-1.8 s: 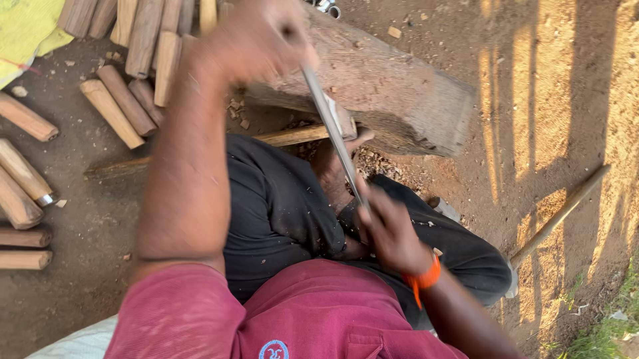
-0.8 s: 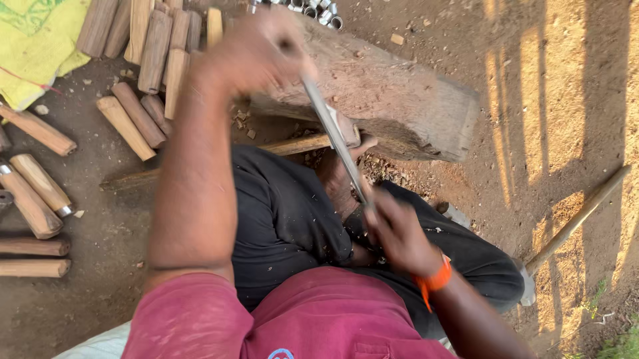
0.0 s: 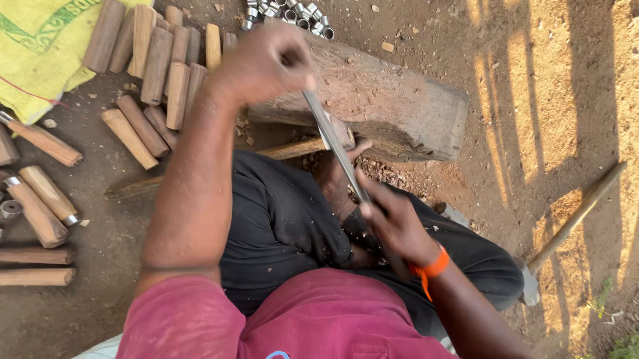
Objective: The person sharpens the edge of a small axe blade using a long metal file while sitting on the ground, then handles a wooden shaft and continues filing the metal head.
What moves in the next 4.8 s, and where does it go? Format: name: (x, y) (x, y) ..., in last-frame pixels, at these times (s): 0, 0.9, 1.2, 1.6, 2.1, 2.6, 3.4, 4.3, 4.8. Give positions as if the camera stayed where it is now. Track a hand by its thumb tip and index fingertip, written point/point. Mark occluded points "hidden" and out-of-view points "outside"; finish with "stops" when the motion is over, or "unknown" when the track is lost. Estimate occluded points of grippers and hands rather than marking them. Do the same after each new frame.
long metal file: (339, 152) (320, 107) (344, 173) (346, 188) (349, 193) (347, 193) (314, 95) (333, 147) (333, 148)
left hand: (313, 86)/(305, 78) (279, 24)/(267, 43) (297, 114)/(286, 124) (304, 127)/(294, 135) (314, 134)/(303, 137) (307, 130)/(304, 129) (268, 25)/(267, 30) (303, 71)/(301, 75) (315, 77)/(308, 74)
right hand: (365, 212)/(361, 179) (352, 177)/(348, 145) (369, 230)/(365, 195) (369, 241)/(367, 206) (371, 237)/(368, 201) (370, 241)/(368, 206) (352, 172)/(341, 142) (356, 204)/(354, 170) (348, 204)/(345, 174)

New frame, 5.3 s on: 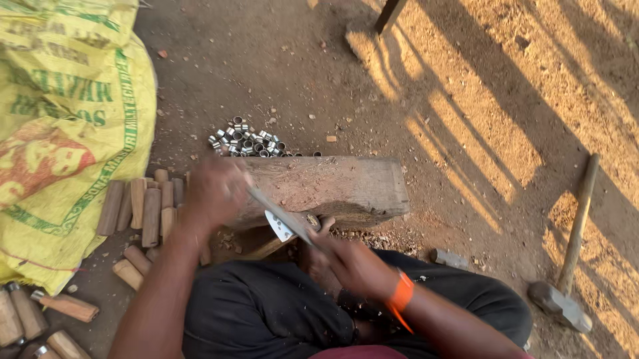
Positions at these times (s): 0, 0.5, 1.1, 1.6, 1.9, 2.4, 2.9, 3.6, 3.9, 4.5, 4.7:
long metal file: (288, 219) (287, 221) (284, 199) (281, 206) (308, 244) (312, 254) (309, 251) (266, 193) (302, 265) (284, 234) (271, 216)
left hand: (248, 180)/(242, 179) (253, 185)/(245, 184) (253, 166)/(247, 169) (245, 162)/(238, 149) (267, 211)/(262, 204) (267, 223)/(263, 224) (260, 221)/(259, 222) (221, 150)/(213, 158) (254, 226)/(247, 225) (238, 190)/(237, 195) (226, 174)/(225, 169)
right hand: (324, 255)/(310, 236) (330, 261)/(313, 238) (322, 239)/(307, 214) (319, 237)/(307, 219) (346, 285)/(333, 258) (356, 293)/(337, 262) (354, 297)/(336, 262) (311, 232)/(292, 204) (348, 306)/(329, 271) (326, 280)/(306, 247) (319, 266)/(300, 236)

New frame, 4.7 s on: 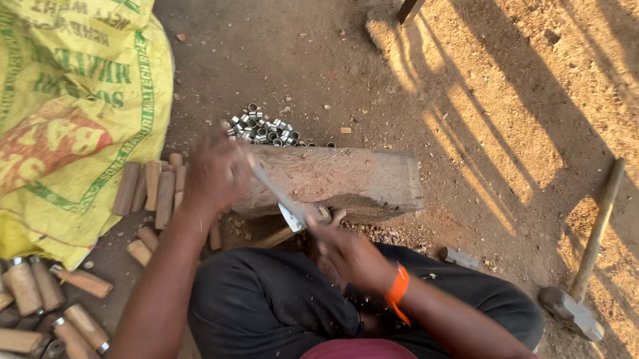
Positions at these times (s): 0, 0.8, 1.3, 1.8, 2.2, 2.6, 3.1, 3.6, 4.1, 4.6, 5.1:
long metal file: (285, 199) (300, 215) (307, 222) (308, 229) (320, 257) (290, 209) (292, 191) (280, 186) (283, 178) (295, 198) (294, 201)
left hand: (245, 153)/(244, 148) (265, 178)/(260, 174) (267, 183)/(263, 181) (271, 183)/(270, 184) (273, 216)/(275, 210) (254, 174)/(250, 173) (250, 156)/(246, 162) (234, 146)/(237, 146) (245, 147)/(243, 143) (262, 162)/(257, 163) (261, 158)/(261, 150)
right hand: (327, 254)/(311, 223) (339, 264)/(324, 241) (341, 270)/(325, 255) (346, 277)/(330, 251) (356, 308)/(339, 274) (329, 254)/(313, 229) (337, 239)/(322, 211) (330, 239)/(318, 214) (337, 239)/(322, 223) (334, 249)/(319, 223) (330, 253)/(318, 225)

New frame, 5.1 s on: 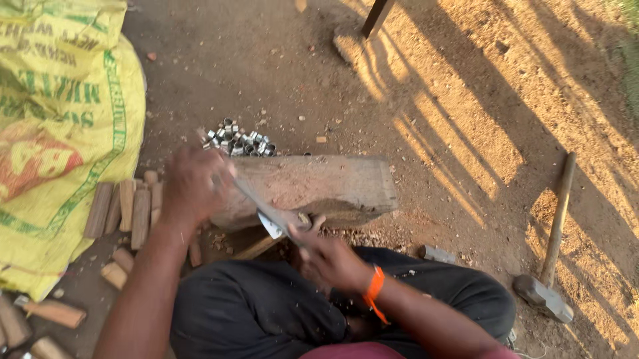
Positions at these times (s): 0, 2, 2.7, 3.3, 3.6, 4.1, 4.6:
long metal file: (270, 212) (255, 210) (294, 253) (287, 238) (285, 232) (264, 210) (258, 200)
left hand: (233, 172)/(232, 164) (211, 176)/(212, 169) (258, 228)/(247, 224) (238, 197)/(233, 207) (239, 194)/(237, 190) (221, 174)/(223, 181) (214, 162)/(212, 167)
right hand: (309, 261)/(295, 234) (308, 255)/(292, 230) (340, 296)/(319, 264) (331, 279)/(313, 252) (327, 278)/(311, 247) (319, 255)/(297, 228) (302, 240)/(286, 216)

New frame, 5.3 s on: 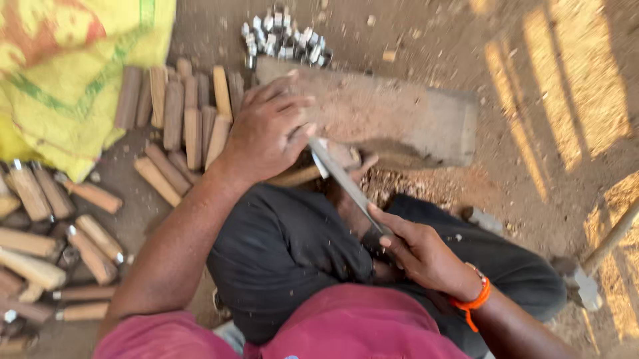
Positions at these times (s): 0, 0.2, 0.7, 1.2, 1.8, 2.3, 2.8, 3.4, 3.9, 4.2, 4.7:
long metal file: (344, 181) (322, 157) (327, 123) (326, 128) (340, 118) (307, 113) (310, 120) (313, 126) (294, 114) (319, 163) (331, 173)
left hand: (303, 124)/(298, 120) (287, 96)/(285, 86) (296, 70)/(292, 54) (293, 80)/(284, 85) (298, 69)/(293, 70) (258, 54)/(259, 60) (269, 63)/(261, 66) (280, 66)/(271, 69) (250, 54)/(251, 53) (273, 109)/(272, 105) (284, 126)/(280, 124)
right hand: (378, 232)/(365, 195) (358, 198)/(344, 167) (371, 184)/(359, 159) (368, 180)/(360, 150) (375, 168)/(367, 144) (351, 167)/(339, 142) (350, 173)/(339, 146) (347, 190)/(340, 156) (340, 183)/(325, 152) (357, 218)/(345, 186) (371, 226)/(356, 194)

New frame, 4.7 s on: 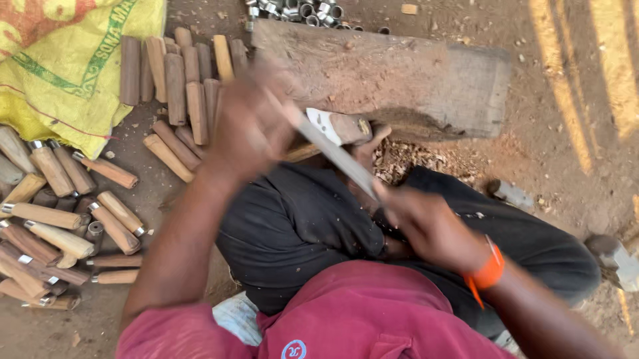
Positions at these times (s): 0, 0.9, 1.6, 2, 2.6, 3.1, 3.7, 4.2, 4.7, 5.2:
long metal file: (340, 159) (345, 165) (327, 138) (349, 180) (417, 180) (470, 170) (471, 154) (509, 165) (475, 170) (460, 162)
small axe with wooden handle: (299, 154) (299, 154) (299, 154) (299, 154) (314, 128) (289, 110) (296, 70) (300, 22) outside outside
left hand: (288, 110)/(283, 107) (297, 109)/(288, 96) (276, 86)/(270, 77) (296, 132)/(292, 110) (224, 175)/(243, 171) (152, 156)/(168, 142) outside unknown
right hand: (387, 213)/(369, 180) (387, 219)/(370, 180) (377, 195)/(356, 159) (389, 225)/(369, 191) (428, 211)/(425, 178) (459, 205)/(469, 173) (456, 182)/(477, 148) (482, 204)/(511, 171) (460, 203)/(475, 168) (450, 200)/(477, 158)

